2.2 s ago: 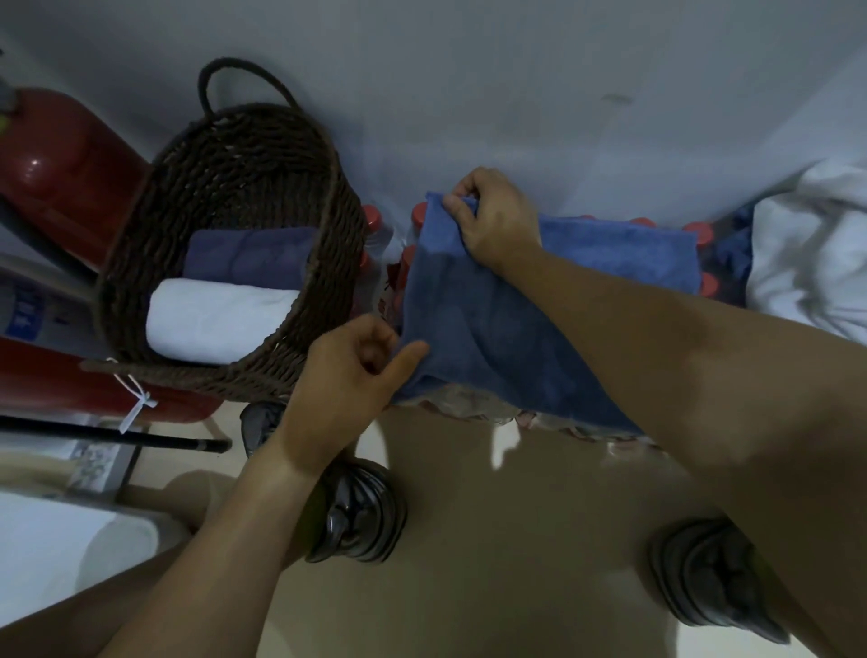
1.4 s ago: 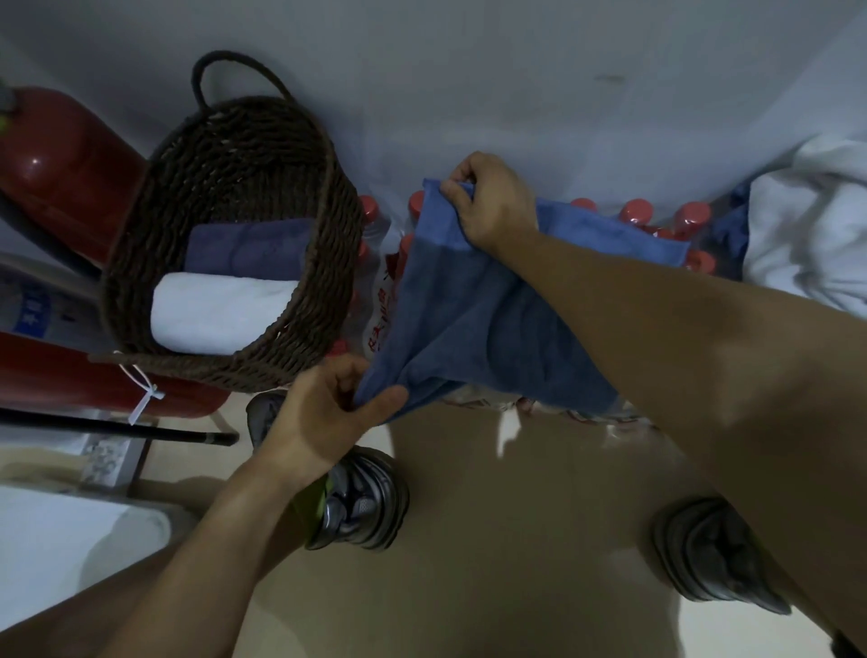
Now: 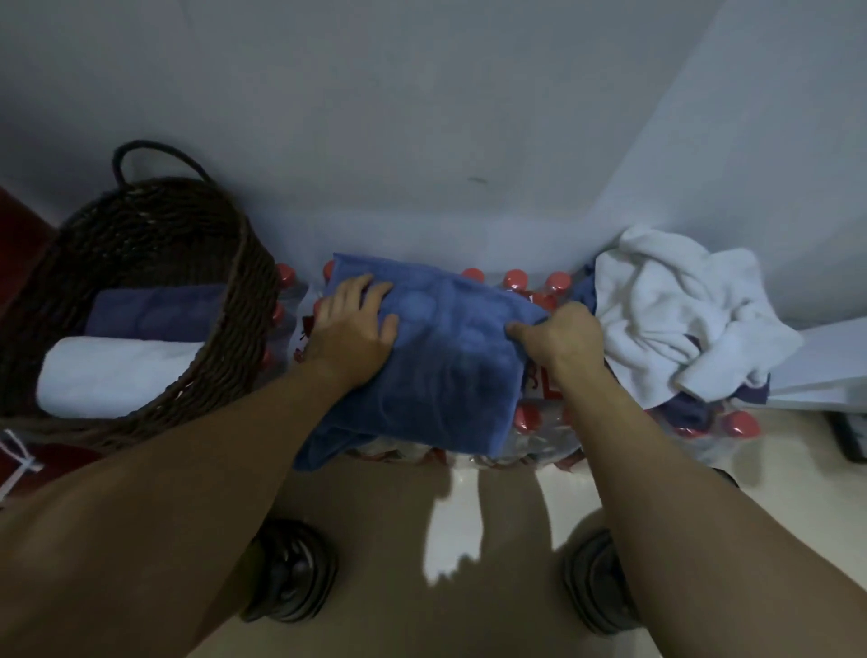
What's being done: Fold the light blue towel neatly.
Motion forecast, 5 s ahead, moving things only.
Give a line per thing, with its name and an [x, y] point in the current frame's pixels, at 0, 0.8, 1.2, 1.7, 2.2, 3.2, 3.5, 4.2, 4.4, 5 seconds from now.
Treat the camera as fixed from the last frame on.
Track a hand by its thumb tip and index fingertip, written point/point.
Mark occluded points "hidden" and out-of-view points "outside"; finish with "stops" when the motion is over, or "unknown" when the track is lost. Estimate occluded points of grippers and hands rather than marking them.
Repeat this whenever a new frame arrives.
light blue towel: [427, 360] [443, 353] [455, 368] [434, 324] [459, 374] [470, 384] [467, 380] [453, 378] [453, 378] [453, 405]
left hand: [390, 319]/[379, 292] [390, 315]/[381, 284] [520, 301]/[529, 271] [519, 309]/[527, 277] [520, 309]/[526, 277] [520, 311]/[526, 280] [524, 311]/[526, 276] [371, 455]/[369, 476] [361, 456]/[356, 470] [324, 486]/[327, 487]
right hand: [513, 324]/[553, 329] [540, 295]/[551, 298] [543, 291]/[547, 308] [538, 390]/[546, 395] [533, 477]/[546, 475] [544, 464]/[548, 485] [557, 466]/[563, 468] [556, 442]/[556, 475] [549, 446]/[562, 464] [576, 459]/[587, 497]

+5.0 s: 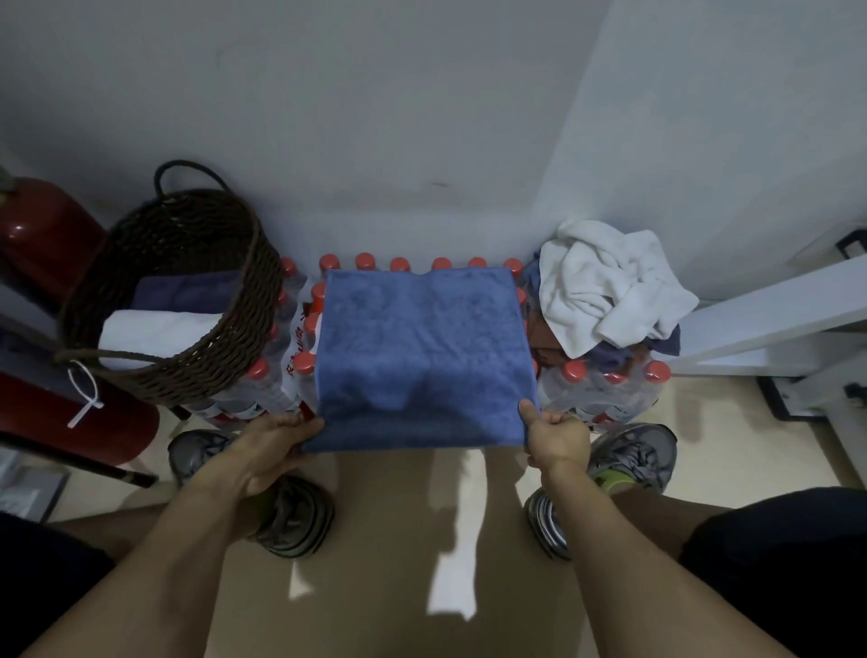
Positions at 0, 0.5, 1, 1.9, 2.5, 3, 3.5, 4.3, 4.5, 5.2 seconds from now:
light blue towel: [423, 358] [424, 355] [430, 324] [426, 347] [418, 307] [424, 253] [415, 301] [424, 326] [424, 335] [419, 326]
left hand: [320, 424]/[323, 426] [349, 386]/[357, 382] [321, 379]/[325, 356] [318, 376]/[312, 396] [286, 273]/[294, 286] [261, 113]/[273, 129] [285, 310]/[295, 318] [316, 290]/[322, 307] [319, 300]/[320, 319] [322, 309]/[303, 308]
right hand: [523, 400]/[530, 426] [501, 400]/[501, 394] [536, 371]/[532, 361] [541, 414]/[567, 423] [543, 279]/[528, 281] [595, 164]/[587, 167] [565, 315]/[561, 319] [528, 272]/[527, 280] [516, 286]/[517, 294] [509, 290]/[529, 283]

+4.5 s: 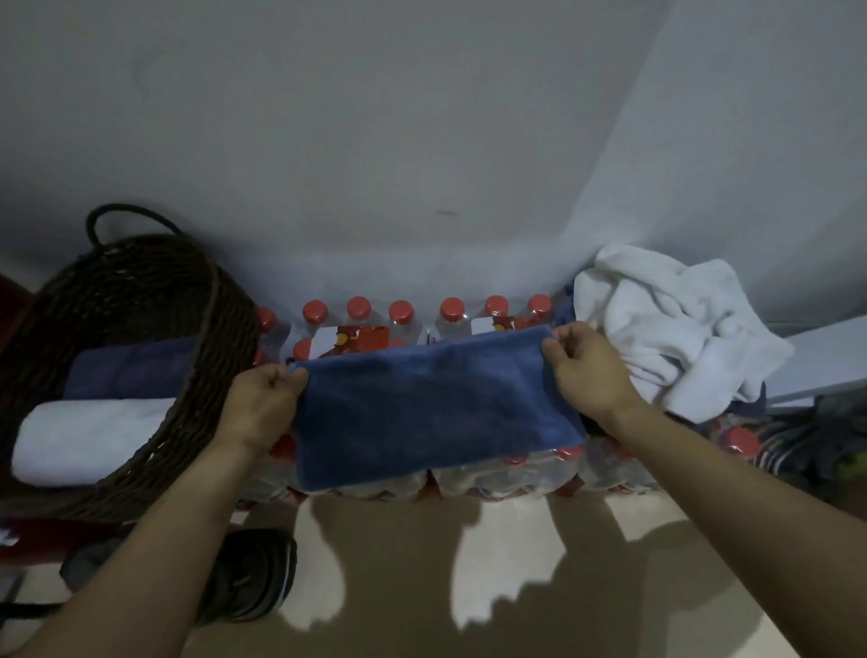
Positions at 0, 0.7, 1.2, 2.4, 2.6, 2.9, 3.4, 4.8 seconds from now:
light blue towel: [436, 407] [429, 400] [433, 412] [442, 421] [445, 416] [463, 414] [481, 412] [371, 440]
left hand: [301, 370]/[304, 392] [303, 388]/[278, 390] [311, 444]/[310, 453] [391, 408]/[371, 361] [390, 407]/[372, 362] [398, 411]/[381, 363] [407, 412]/[385, 366] [378, 433]/[353, 373]
right hand: [550, 336]/[552, 346] [542, 345]/[566, 332] [547, 426]/[587, 452] [538, 398]/[537, 403] [548, 366]/[550, 382] [573, 351]/[582, 376] [570, 328]/[591, 349] [410, 421]/[350, 348]

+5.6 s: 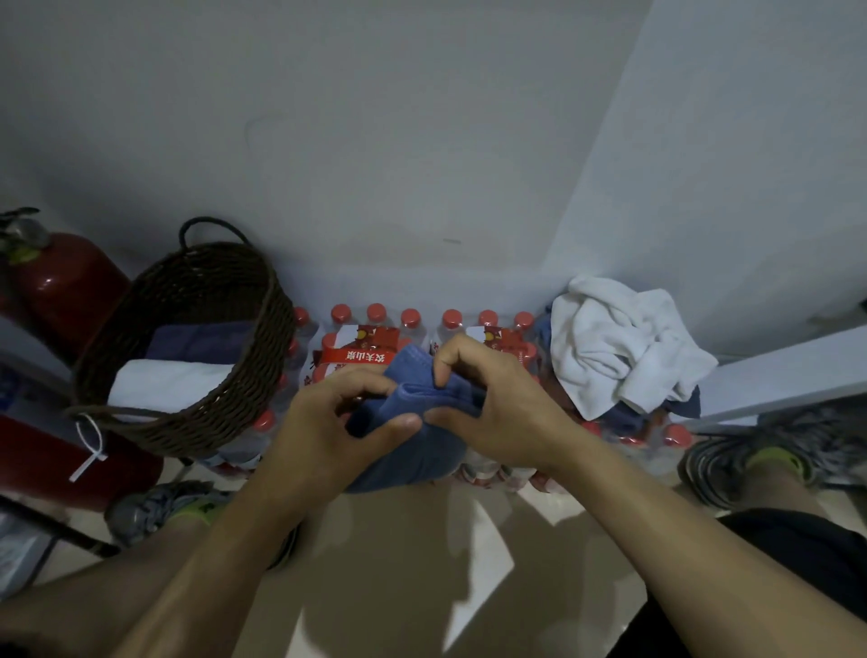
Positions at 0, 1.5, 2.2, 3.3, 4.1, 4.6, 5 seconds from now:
light blue towel: [413, 421] [426, 412] [475, 385] [477, 412] [476, 405] [484, 407] [489, 403]
left hand: [421, 417]/[410, 391] [382, 394]/[385, 361] [474, 435]/[474, 401] [457, 410]/[441, 395] [439, 385]/[431, 387] [439, 373]/[443, 380] [477, 364]/[454, 361]
right hand: [426, 408]/[440, 382] [479, 406]/[483, 379] [490, 435]/[487, 398] [503, 394]/[513, 390] [507, 372]/[525, 392] [523, 379]/[536, 402] [528, 379]/[535, 401]

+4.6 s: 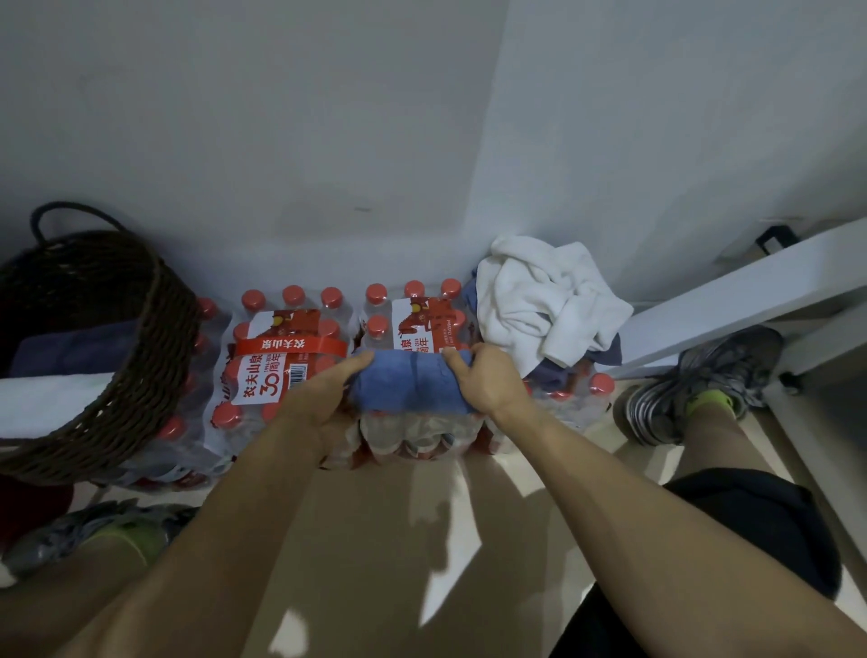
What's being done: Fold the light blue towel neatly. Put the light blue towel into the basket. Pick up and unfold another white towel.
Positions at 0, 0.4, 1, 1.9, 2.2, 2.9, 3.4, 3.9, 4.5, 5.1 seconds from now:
light blue towel: [412, 381] [417, 377] [408, 369] [44, 272] [62, 295] [85, 308] [72, 304] [77, 307] [75, 294] [75, 294]
crumpled white towel: [546, 303] [546, 303] [546, 303] [546, 303] [546, 303] [546, 303] [546, 303] [546, 303] [546, 303] [531, 327]
left hand: [358, 352]/[364, 359] [396, 338]/[374, 337] [406, 325]/[422, 292] [7, 259]/[2, 239] [21, 283]/[25, 269] [52, 319]/[44, 296] [53, 306]/[48, 273] [68, 321]/[76, 290] [350, 308]/[349, 314] [543, 303]/[539, 287]
right hand: [450, 348]/[466, 369] [454, 347]/[466, 368] [359, 379]/[355, 314] [71, 263]/[81, 233] [97, 289]/[90, 260] [106, 300]/[120, 285] [130, 317]/[108, 281] [126, 314]/[106, 283] [495, 285]/[497, 277] [555, 289]/[558, 288]

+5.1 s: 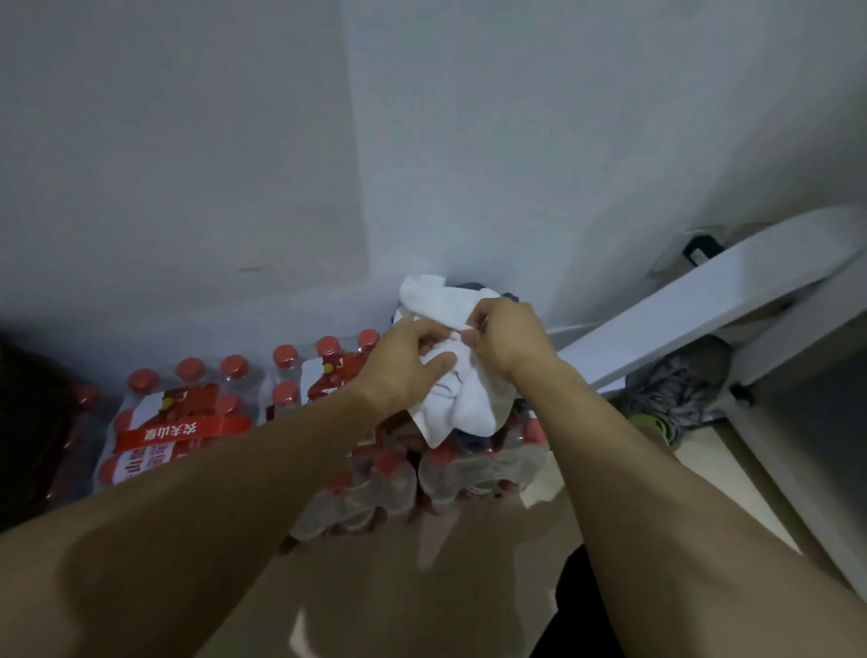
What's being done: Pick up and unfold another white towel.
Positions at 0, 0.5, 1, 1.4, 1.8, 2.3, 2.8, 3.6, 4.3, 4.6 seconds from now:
crumpled white towel: [458, 373] [353, 357] [142, 436] [165, 430] [176, 403] [166, 413] [189, 394] [198, 393] [226, 401] [296, 396]
left hand: [453, 353]/[449, 334] [378, 308]/[363, 290] [157, 363]/[144, 345] [164, 392]/[179, 364] [140, 325]/[144, 350] [127, 352]/[96, 382] [152, 319]/[147, 342] [110, 293]/[117, 327] [217, 352]/[241, 341] [216, 345]/[215, 365]
right hand: [467, 335]/[469, 334] [366, 287]/[374, 285] [191, 420]/[200, 406] [215, 395]/[230, 381] [255, 343]/[276, 357] [215, 402]/[229, 383] [240, 348]/[248, 342] [298, 372]/[309, 372] [252, 309]/[267, 317] [335, 282]/[396, 319]

